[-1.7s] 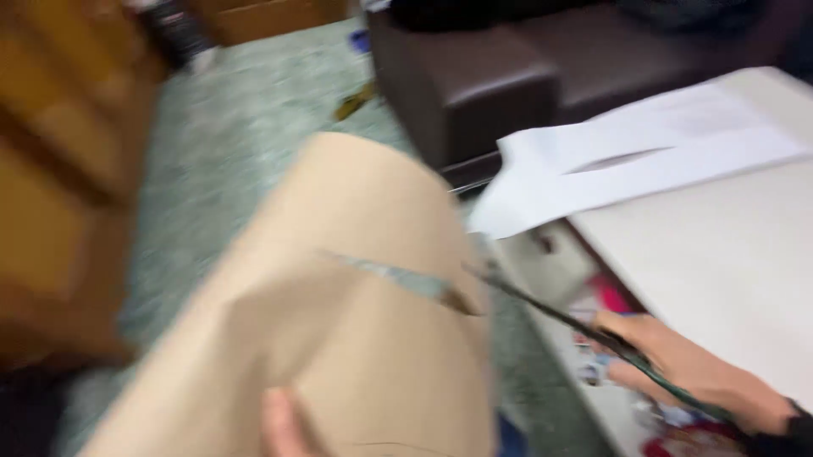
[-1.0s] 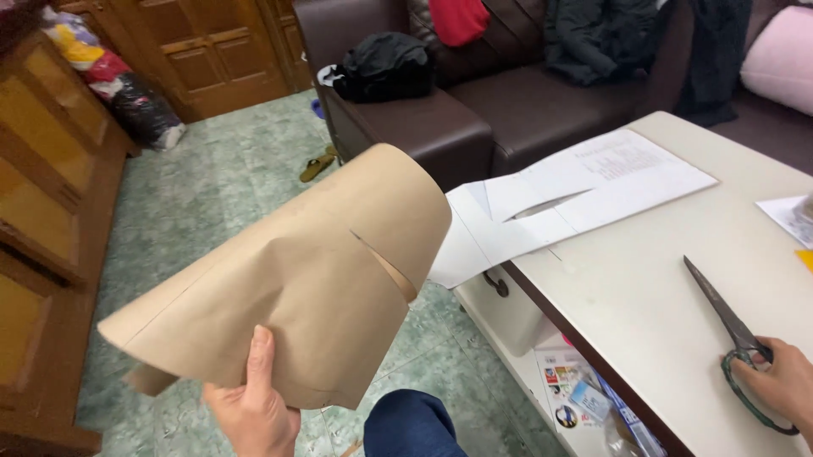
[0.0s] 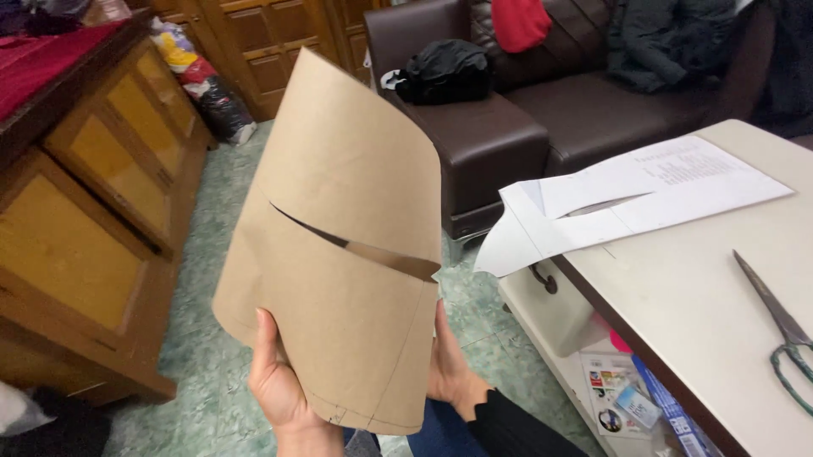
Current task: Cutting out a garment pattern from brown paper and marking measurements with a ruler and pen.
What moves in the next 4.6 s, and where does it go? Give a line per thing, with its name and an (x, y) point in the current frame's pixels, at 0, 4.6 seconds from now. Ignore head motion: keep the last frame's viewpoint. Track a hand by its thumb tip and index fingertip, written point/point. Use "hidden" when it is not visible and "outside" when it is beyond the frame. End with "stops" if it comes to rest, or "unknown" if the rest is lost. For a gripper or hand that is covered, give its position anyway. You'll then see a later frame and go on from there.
brown paper pattern piece: (343, 254) (417, 325)
right hand: (441, 302)/(386, 320) (579, 228)/(576, 215)

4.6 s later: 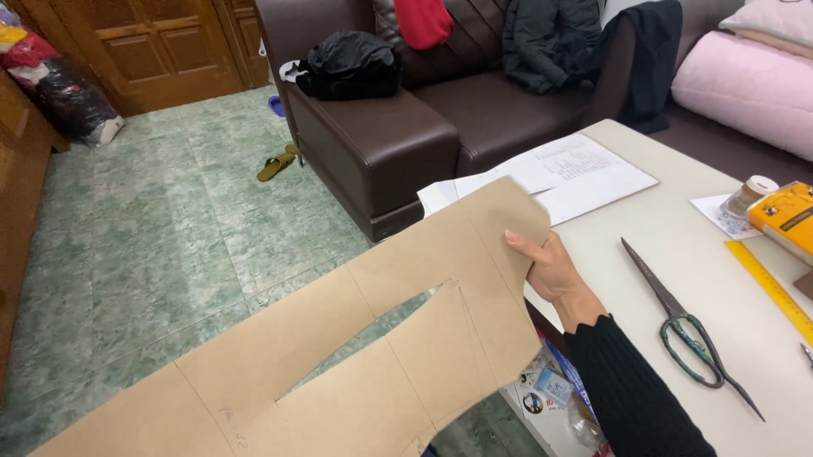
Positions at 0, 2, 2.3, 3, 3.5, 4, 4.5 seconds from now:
brown paper pattern piece: (343, 355) hidden hidden outside outside outside outside
green-handled scissors: (680, 317) (744, 290) (791, 264) outside stops
yellow straight ruler: (775, 292) (775, 292) (775, 292) (775, 292) (775, 292) outside outside
black pen: (808, 355) (753, 288) (802, 324) outside outside outside outside
right hand: (503, 231)/(500, 218) (691, 310)/(717, 306) (740, 282)/(722, 309) outside outside outside outside

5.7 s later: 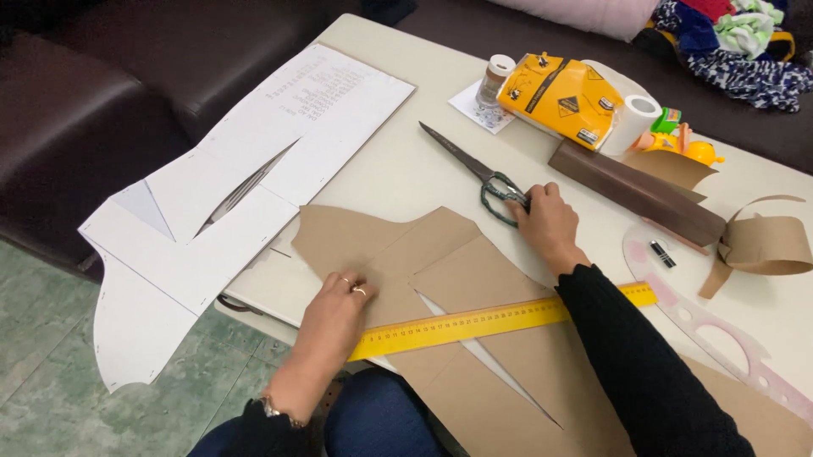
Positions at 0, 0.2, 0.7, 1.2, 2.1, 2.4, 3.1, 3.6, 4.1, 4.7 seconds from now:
brown paper pattern piece: (508, 355) (475, 314) stops
green-handled scissors: (489, 179) (500, 167) (497, 157) stops
yellow straight ruler: (489, 321) (480, 318) (419, 296) (386, 296) (381, 294) (378, 288) (384, 274) (390, 267) (387, 265) (363, 286)
black pen: (551, 192) (541, 178) (513, 193) (487, 192) stops
left hand: (368, 307)/(380, 294) (417, 359)/(398, 310) (361, 350)/(340, 324) (347, 367)/(330, 327) (363, 376)/(348, 337) (360, 376)/(346, 337) (383, 353)/(366, 321) stops
right hand: (510, 208)/(527, 202) (524, 186)/(539, 183) (512, 191)/(495, 182) (490, 205)/(480, 177) (460, 211)/(469, 204) stops

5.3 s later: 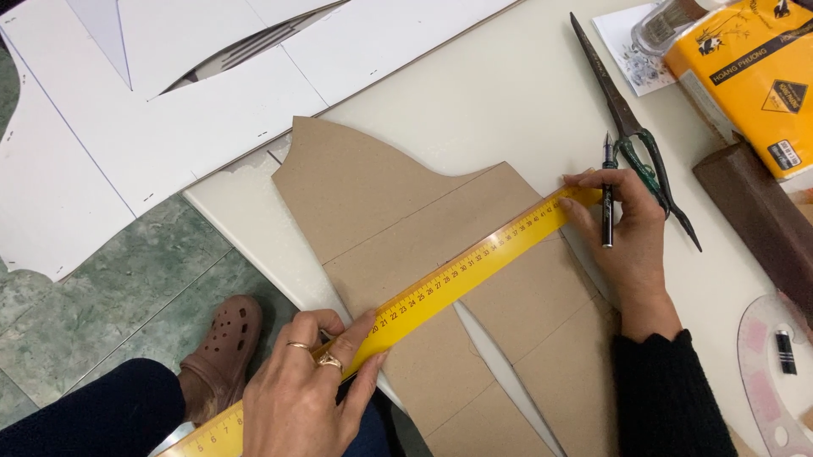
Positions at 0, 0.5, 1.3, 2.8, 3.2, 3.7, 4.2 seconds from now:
yellow straight ruler: (391, 322) (411, 310) (412, 307) (403, 314) (403, 314) (413, 306) (422, 297)
left hand: (380, 355)/(371, 308) (374, 345)/(368, 307) (369, 351)/(363, 312) (379, 345)/(371, 307) (380, 347)/(371, 307) (372, 353)/(365, 312) (423, 367)/(418, 342)

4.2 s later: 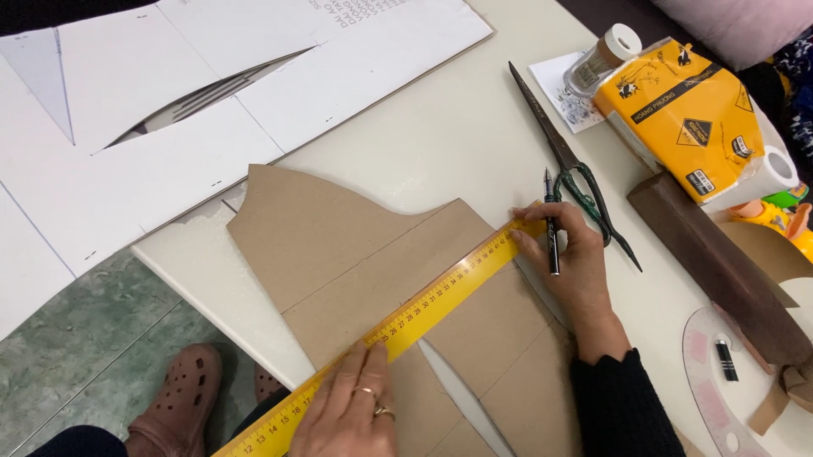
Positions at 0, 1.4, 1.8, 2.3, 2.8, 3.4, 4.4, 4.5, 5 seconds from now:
brown paper pattern piece: (470, 362) (470, 362) (470, 362) (470, 362) (470, 362) (470, 362) outside outside outside
yellow straight ruler: (387, 339) (376, 354) (376, 355) (359, 366) (380, 337) (381, 304) (634, 302) (663, 293) (594, 263)
black pen: (551, 225) (375, 324) (371, 328) (473, 247) (565, 181) (518, 316) (812, 421) outside (698, 351)
left hand: (392, 411)/(386, 386) (432, 397)/(429, 366) (429, 396)/(429, 366) (429, 386)/(421, 352) (401, 399)/(410, 348) (387, 364)/(385, 325) (366, 271)/(366, 306) (374, 302)/(363, 315) (371, 381)/(386, 311)
right hand: (513, 235)/(520, 224) (330, 362)/(319, 356) (326, 369)/(314, 363) (435, 269)/(430, 277) (532, 193)/(528, 205) (506, 345)/(491, 302) (776, 427)/(765, 382) (784, 429)/(782, 389) (683, 378)/(691, 329)

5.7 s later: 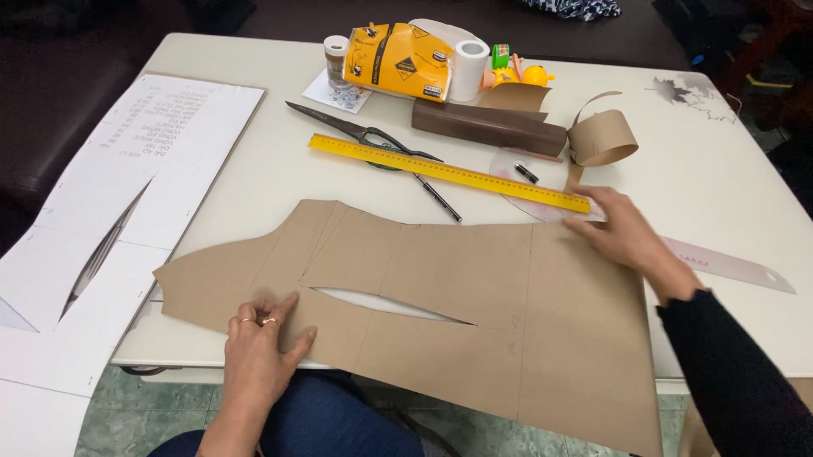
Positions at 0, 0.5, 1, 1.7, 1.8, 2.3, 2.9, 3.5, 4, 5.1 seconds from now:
brown paper pattern piece: (438, 305) (427, 308) (420, 310) (400, 282) (399, 277) (399, 277) (399, 277) (410, 292) (411, 301) (400, 307)
yellow straight ruler: (445, 171) (445, 171) (445, 171) (445, 171) (445, 171) (445, 171) (455, 182) (440, 151) (411, 314) (357, 321)
black pen: (438, 198) (438, 198) (438, 198) (424, 159) (433, 151) (410, 187) (458, 161) (466, 110) (413, 241) (423, 175)
left hand: (311, 333)/(294, 296) (305, 336)/(285, 299) (367, 300)/(372, 275) (365, 294)/(369, 260) (366, 295)/(368, 260) (370, 285)/(366, 259) (368, 286)/(364, 260) (352, 289)/(357, 265) (357, 312)/(358, 257) (353, 329)/(344, 286)
right hand: (564, 222)/(568, 192) (579, 221)/(587, 231) (519, 192)/(523, 173) (429, 174)/(430, 167) (431, 161)/(435, 144) (417, 195)/(400, 184) (455, 182)/(447, 163) (474, 153)/(446, 119) (432, 262)/(404, 258) (407, 186)/(399, 185)

